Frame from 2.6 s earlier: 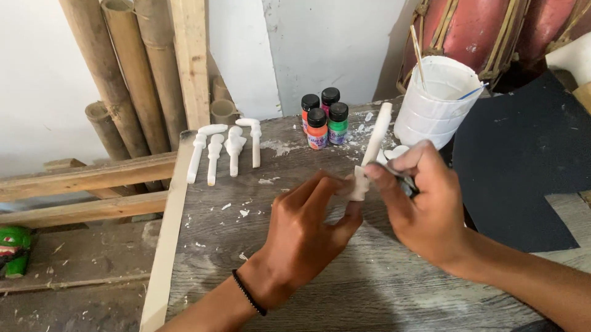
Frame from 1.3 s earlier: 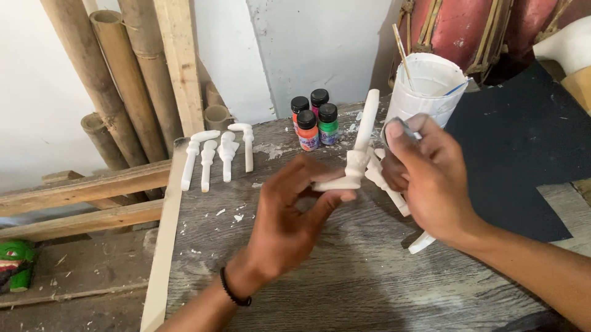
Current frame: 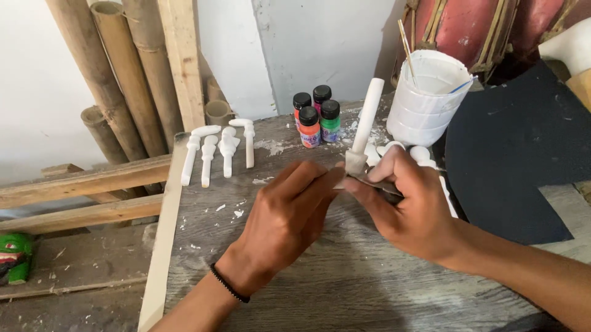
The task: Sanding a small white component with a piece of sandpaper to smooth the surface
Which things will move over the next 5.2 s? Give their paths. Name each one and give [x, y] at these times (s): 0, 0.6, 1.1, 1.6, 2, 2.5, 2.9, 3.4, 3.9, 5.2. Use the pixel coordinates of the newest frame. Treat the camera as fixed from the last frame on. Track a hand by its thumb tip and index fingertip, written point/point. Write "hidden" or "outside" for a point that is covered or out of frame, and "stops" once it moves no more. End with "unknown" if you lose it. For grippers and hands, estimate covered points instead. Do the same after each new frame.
white carved puppet limb: [357, 152] [359, 152] [359, 154] [365, 155] [374, 146] [362, 145] [364, 149] [363, 151] [362, 151] [359, 149]
small folded dark sandpaper: [384, 188] [394, 173] [397, 163] [392, 149] [388, 152] [402, 142] [396, 173] [393, 177] [394, 176] [400, 170]
left hand: [337, 187]/[348, 170] [341, 191]/[348, 170] [348, 193]/[349, 175] [352, 194]/[348, 179] [352, 196]/[354, 166] [355, 192]/[358, 162] [357, 199]/[356, 164] [350, 194]/[356, 167] [357, 202]/[357, 170] [372, 217]/[347, 168]
right hand: [353, 182]/[379, 187] [363, 166]/[391, 169] [366, 158]/[387, 163] [379, 140]/[362, 151] [390, 136]/[366, 137] [381, 138]/[384, 146] [362, 167]/[384, 168] [361, 171]/[382, 170] [362, 171]/[386, 173] [363, 165]/[389, 160]

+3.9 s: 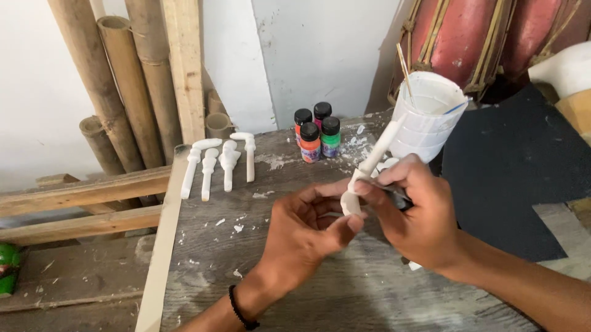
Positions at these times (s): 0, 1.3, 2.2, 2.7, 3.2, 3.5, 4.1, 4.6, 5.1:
small folded dark sandpaper: [395, 195] [401, 189] [396, 194] [396, 196] [394, 197] [404, 190] [407, 188] [409, 185] [402, 195]
left hand: [360, 220]/[359, 187] [375, 235]/[350, 186] [352, 210]/[350, 196] [331, 196]/[354, 198] [331, 197]/[355, 196] [332, 199]/[354, 196] [346, 208]/[355, 196] [348, 207]/[354, 194] [339, 203]/[353, 192]
right hand: [364, 189]/[387, 191] [365, 183]/[390, 178] [365, 186]/[388, 186] [364, 188]/[387, 187] [363, 189]/[387, 188] [374, 183]/[397, 179] [372, 182]/[396, 182] [371, 183]/[392, 182] [371, 186]/[393, 187]

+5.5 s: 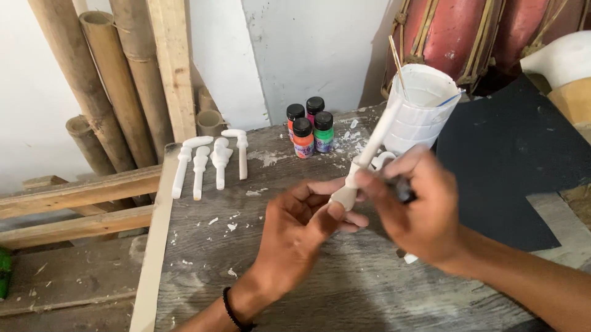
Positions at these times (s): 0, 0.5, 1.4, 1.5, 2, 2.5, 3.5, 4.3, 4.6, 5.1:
white carved puppet limb: [363, 161] [362, 159] [358, 161] [360, 162] [358, 166] [356, 169] stops
small folded dark sandpaper: [400, 187] [399, 182] [387, 194] [389, 195] [393, 190] [391, 195] [392, 192] [392, 194] [387, 196] [393, 192]
left hand: [342, 206]/[348, 189] [364, 228]/[345, 183] [347, 205]/[352, 178] [348, 206]/[353, 174] [355, 208]/[356, 179] [358, 211]/[344, 194] [346, 205]/[339, 186] stops

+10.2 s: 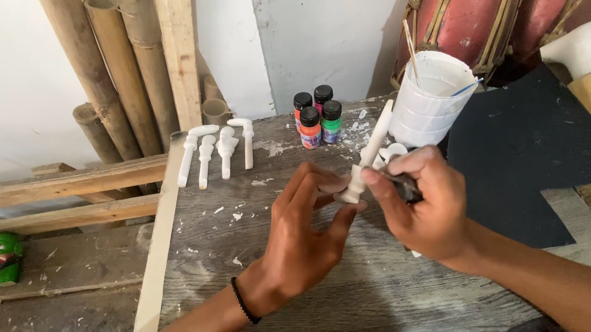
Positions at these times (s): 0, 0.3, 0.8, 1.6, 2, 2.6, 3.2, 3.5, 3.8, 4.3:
white carved puppet limb: [365, 164] [363, 165] [363, 163] [352, 168] [358, 168] [360, 167] [364, 169] [359, 170] [360, 177] [364, 167]
small folded dark sandpaper: [404, 185] [401, 190] [400, 192] [399, 172] [396, 185] [396, 182] [397, 188] [400, 179] [416, 165] [396, 182]
left hand: [361, 205]/[346, 182] [358, 204]/[345, 182] [353, 201]/[343, 182] [357, 193]/[337, 185] [358, 190]/[356, 201] [356, 190]/[338, 217] [359, 191]/[333, 223] [357, 187]/[340, 230] [359, 188]/[343, 228] [359, 187]/[335, 225]
right hand: [371, 179]/[396, 172] [368, 181]/[393, 177] [365, 183]/[389, 181] [370, 166]/[363, 160] [363, 177]/[390, 180] [363, 173]/[392, 179] [365, 175]/[394, 181] [367, 170]/[397, 177] [378, 159]/[406, 168] [363, 176]/[392, 182]

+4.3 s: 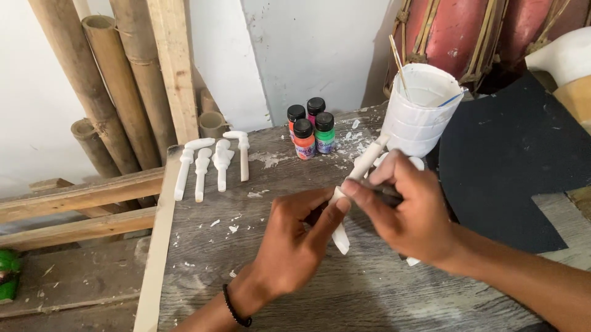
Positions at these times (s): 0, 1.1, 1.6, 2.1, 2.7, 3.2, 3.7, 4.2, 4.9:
small folded dark sandpaper: [384, 193] [394, 181] [391, 184] [401, 166] [386, 192] [406, 159] [410, 163] [403, 154] [377, 188]
left hand: [347, 199]/[325, 237] [346, 200]/[333, 231] [344, 201]/[319, 231] [343, 198]/[331, 224] [349, 206]/[332, 219] [347, 206]/[332, 208] [350, 208]/[329, 206] [352, 210]/[334, 192] [340, 204]/[339, 207]
right hand: [352, 188]/[380, 193] [360, 175]/[387, 180] [358, 178]/[386, 179] [364, 165]/[391, 168] [355, 187]/[381, 188] [373, 158]/[398, 167] [383, 152]/[403, 156] [385, 146]/[378, 165] [356, 180]/[362, 196]

